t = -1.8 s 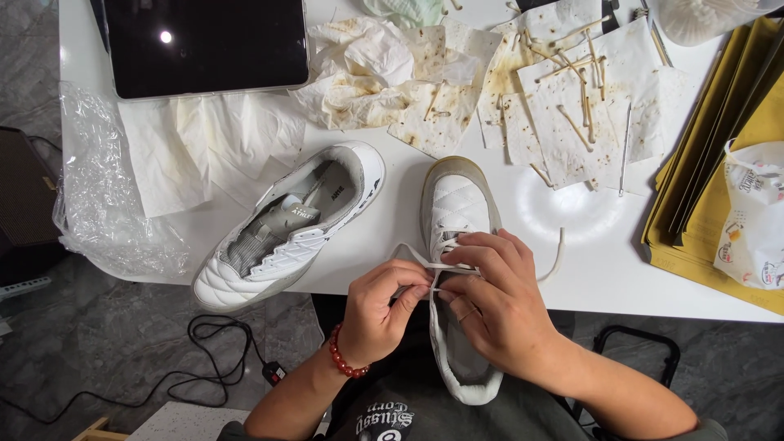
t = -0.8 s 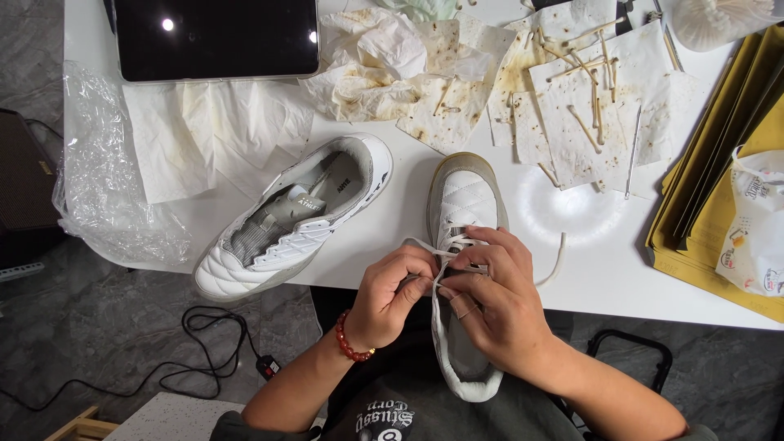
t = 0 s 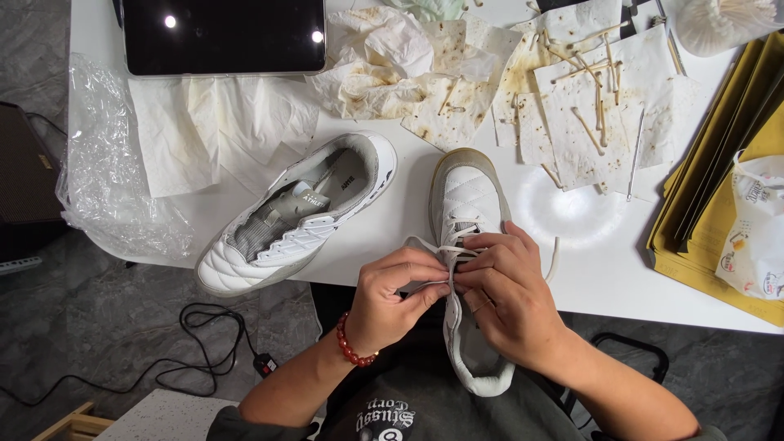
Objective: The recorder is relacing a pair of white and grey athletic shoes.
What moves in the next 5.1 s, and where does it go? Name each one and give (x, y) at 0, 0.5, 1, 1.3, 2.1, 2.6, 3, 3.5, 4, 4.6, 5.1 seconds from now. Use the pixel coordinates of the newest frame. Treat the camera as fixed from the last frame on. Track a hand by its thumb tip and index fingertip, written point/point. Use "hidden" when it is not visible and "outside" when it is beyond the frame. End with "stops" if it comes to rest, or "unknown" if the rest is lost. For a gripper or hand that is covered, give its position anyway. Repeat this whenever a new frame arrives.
white and grey athletic shoe: (470, 269) (473, 267) (467, 276) (470, 276) (430, 296) (410, 325) (407, 316) (390, 322) (394, 324) (405, 339) (368, 333)
white shoelace: (453, 247) (456, 243) (447, 259) (461, 256) (451, 311) (446, 338) (445, 340) (449, 362) (471, 314) (514, 345) (516, 354)
left hand: (448, 287)/(445, 277) (435, 273)/(435, 272) (396, 268)/(391, 263) (444, 261)/(449, 222) (393, 293)/(452, 230) (394, 322)/(401, 194) (386, 297)/(429, 243) (353, 312)/(407, 263) (377, 321)/(372, 214) (384, 343)/(387, 226) (339, 336)/(363, 250)
right hand: (464, 292)/(459, 285) (458, 288)/(463, 262) (491, 289)/(504, 245) (491, 271)/(494, 233) (484, 320)/(496, 268) (480, 350)/(483, 333) (482, 342)/(473, 303) (496, 375)/(504, 308) (521, 285)/(529, 274) (614, 323)/(579, 296) (628, 352)/(624, 303)

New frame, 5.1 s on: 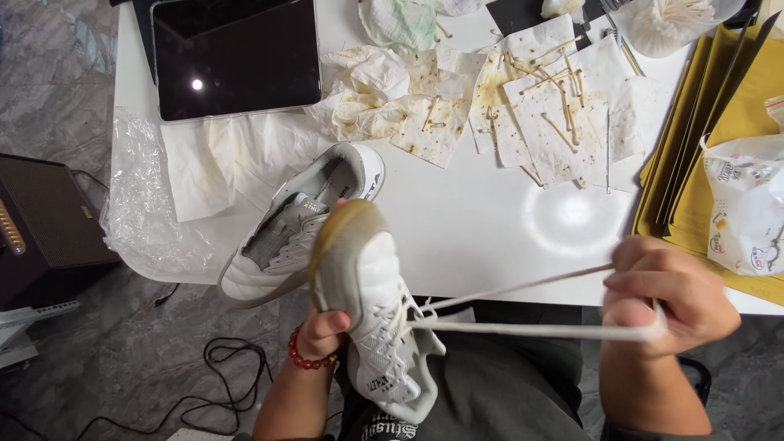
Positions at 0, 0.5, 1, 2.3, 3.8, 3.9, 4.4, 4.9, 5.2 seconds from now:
white and grey athletic shoe: (375, 314) (386, 298) (382, 297) (410, 315) (426, 312) (427, 311) (428, 311) (424, 293) (436, 310)
white shoelace: (514, 326) (515, 309) (490, 310) (447, 322) (506, 263) (506, 262) (502, 259) (489, 250) (483, 254)
left hand: (348, 314)/(368, 241) (355, 289)/(388, 243) (357, 302)/(364, 228) (402, 328)/(367, 230) (425, 318)/(372, 226) (425, 320)/(374, 226) (424, 318)/(373, 226) (442, 328)/(337, 238) (462, 338)/(392, 258)
right hand: (611, 304)/(615, 272) (694, 304)/(610, 249) (566, 370)/(519, 302) (459, 316)/(447, 307) (465, 341)/(443, 331) (463, 336)/(451, 324) (470, 313)/(497, 291) (482, 327)/(506, 270) (510, 313)/(517, 234)

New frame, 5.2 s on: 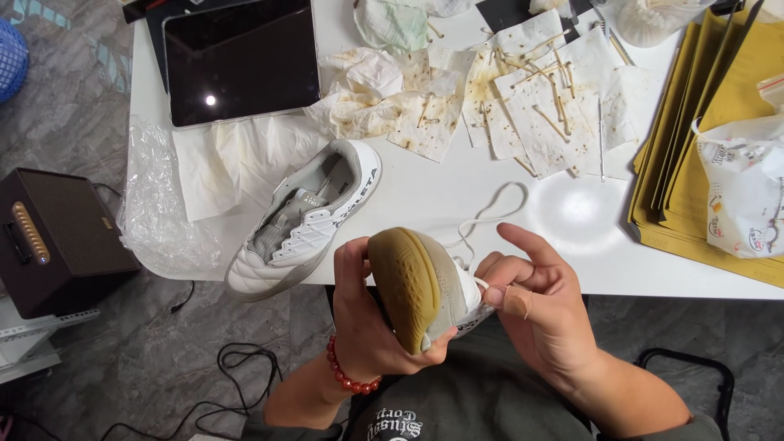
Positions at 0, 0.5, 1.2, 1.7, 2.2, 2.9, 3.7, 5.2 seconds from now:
white and grey athletic shoe: (423, 294) (417, 312) (400, 293) (408, 289) (405, 289) (395, 265) (314, 291) (366, 311)
white shoelace: (469, 243) (464, 238) (468, 221) (462, 301) (462, 302) (447, 239) hidden (414, 296)
left hand: (451, 323)/(377, 243) (433, 340)/(334, 271) (416, 307)/(322, 198) (412, 275)/(363, 179) (405, 289)/(361, 182) (398, 274)/(331, 177) (326, 327)/(211, 245) (265, 374)/(294, 283)
right hand: (497, 298)/(501, 223) (498, 290)/(486, 244) (443, 320)/(440, 309) (459, 329)/(469, 307) (480, 339)/(490, 329) (436, 314)/(457, 266) unknown

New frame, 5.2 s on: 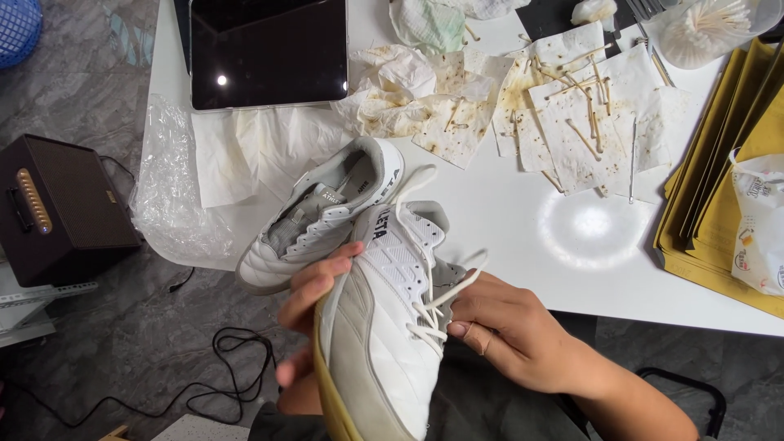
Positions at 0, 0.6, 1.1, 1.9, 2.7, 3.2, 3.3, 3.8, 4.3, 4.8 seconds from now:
white and grey athletic shoe: (386, 318) (415, 315) (397, 315) (232, 311) (419, 287) (414, 287) (418, 288) (429, 292) (431, 303) (427, 306)
white shoelace: (435, 306) (458, 321) (442, 317) (291, 291) (448, 286) (440, 287) (443, 288) (452, 291) (469, 302) (459, 297)
left hand: (280, 375)/(316, 285) (319, 411)/(350, 323) (293, 410)/(303, 317) (216, 378)/(190, 237) (382, 264)/(441, 235) (382, 269)/(434, 237) (387, 271)/(436, 238) (406, 278)/(440, 251) (426, 286)/(424, 208) (406, 277)/(444, 258)
right hand: (457, 330)/(451, 330) (471, 331)/(472, 338) (473, 345)/(466, 335) (500, 313)/(504, 304) (499, 317)/(503, 308) (493, 329)/(526, 328) (493, 327)/(522, 324) (482, 299)/(471, 276) (482, 299)/(493, 241) (473, 299)/(483, 234)

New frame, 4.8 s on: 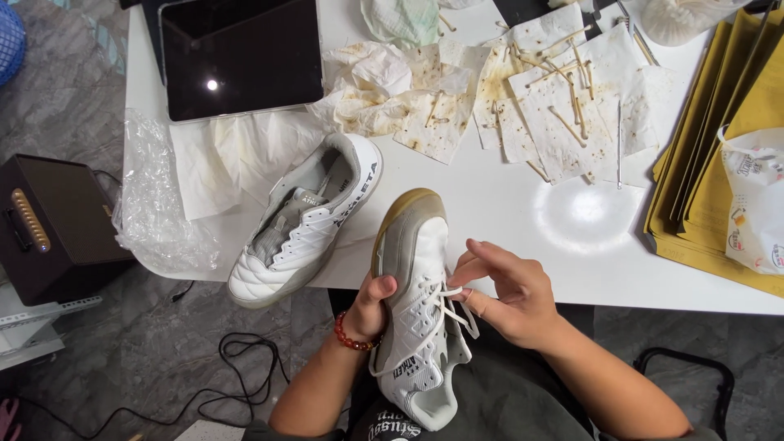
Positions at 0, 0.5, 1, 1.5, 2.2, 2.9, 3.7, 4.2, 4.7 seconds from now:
white and grey athletic shoe: (416, 309) (417, 302) (413, 304) (410, 304) (424, 313) (395, 305) (402, 300) (421, 304) (424, 286)
white shoelace: (446, 300) (455, 285) (442, 285) (455, 284) (482, 295) (474, 302) (476, 272) (484, 275) (454, 266)
left hand: (392, 282)/(432, 258) (398, 278)/(398, 212) (381, 266)/(419, 249) (381, 272)/(416, 233) (395, 286)/(428, 233) (355, 283)/(416, 246) (370, 289)/(374, 212) (393, 296)/(382, 207) (386, 280)/(430, 227)
right hand: (461, 300)/(466, 235) (485, 270)/(484, 256) (482, 271)/(465, 226) (571, 248)/(505, 237) (594, 214)/(519, 211) (497, 268)/(471, 255) (546, 221)/(544, 221) (558, 271)/(548, 280) (463, 266)/(451, 245)

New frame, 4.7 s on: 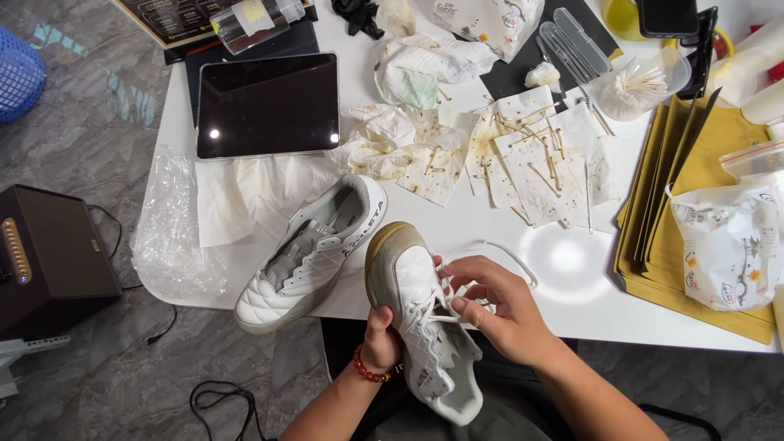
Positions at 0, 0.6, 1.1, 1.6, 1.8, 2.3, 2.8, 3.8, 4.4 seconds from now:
white shoelace: (448, 301) (423, 295) (422, 298) (441, 314) (441, 316) (440, 318) (446, 317) (410, 290) (414, 289)
left hand: (386, 311)/(425, 269) (410, 298)/(410, 289) (406, 294)/(403, 286) (424, 295)/(426, 289) (426, 298)/(425, 291) (426, 311)/(426, 305) (431, 301)/(428, 295) (399, 285)/(394, 282) (402, 280)/(395, 276)
right hand: (456, 302)/(446, 282) (430, 296)/(426, 288) (430, 291)/(427, 283) (444, 308)/(434, 293) (450, 315)/(434, 292) (448, 307)/(440, 297) (462, 298)/(456, 291) (424, 322)/(418, 303) (430, 328)/(424, 310)

